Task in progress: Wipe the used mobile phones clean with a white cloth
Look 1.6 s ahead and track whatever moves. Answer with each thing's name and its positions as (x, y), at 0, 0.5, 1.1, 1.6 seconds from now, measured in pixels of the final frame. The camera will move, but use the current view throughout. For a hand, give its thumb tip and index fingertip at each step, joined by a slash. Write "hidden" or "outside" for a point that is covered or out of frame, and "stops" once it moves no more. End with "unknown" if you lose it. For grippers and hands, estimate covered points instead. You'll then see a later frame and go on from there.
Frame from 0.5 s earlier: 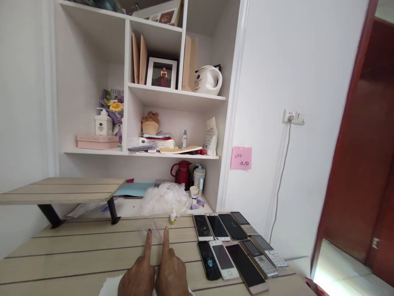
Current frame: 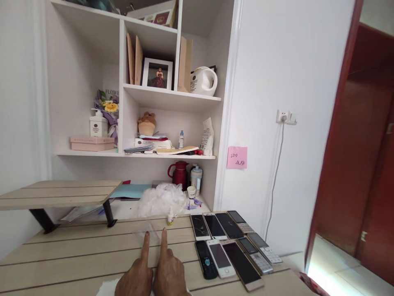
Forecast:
black rounded phone: (206, 259) (206, 259) (195, 260) (157, 268)
left hand: (143, 269)/(145, 239) (147, 265)/(150, 252) (156, 268)/(163, 262) (162, 263)/(162, 254)
right hand: (167, 271)/(165, 234) (205, 256)/(203, 251) (200, 273)/(193, 261) unknown

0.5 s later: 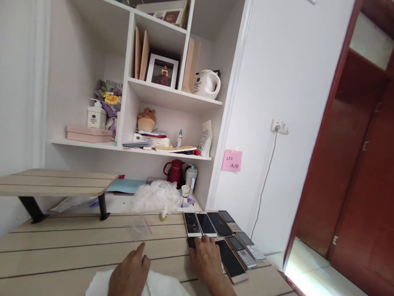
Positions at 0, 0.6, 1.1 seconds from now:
black rounded phone: (191, 243) (190, 252) (156, 256)
left hand: (141, 257)/(143, 245) (150, 260)/(156, 254) (156, 255)/(155, 247)
right hand: (197, 250)/(195, 245) (190, 266)/(184, 255) unknown

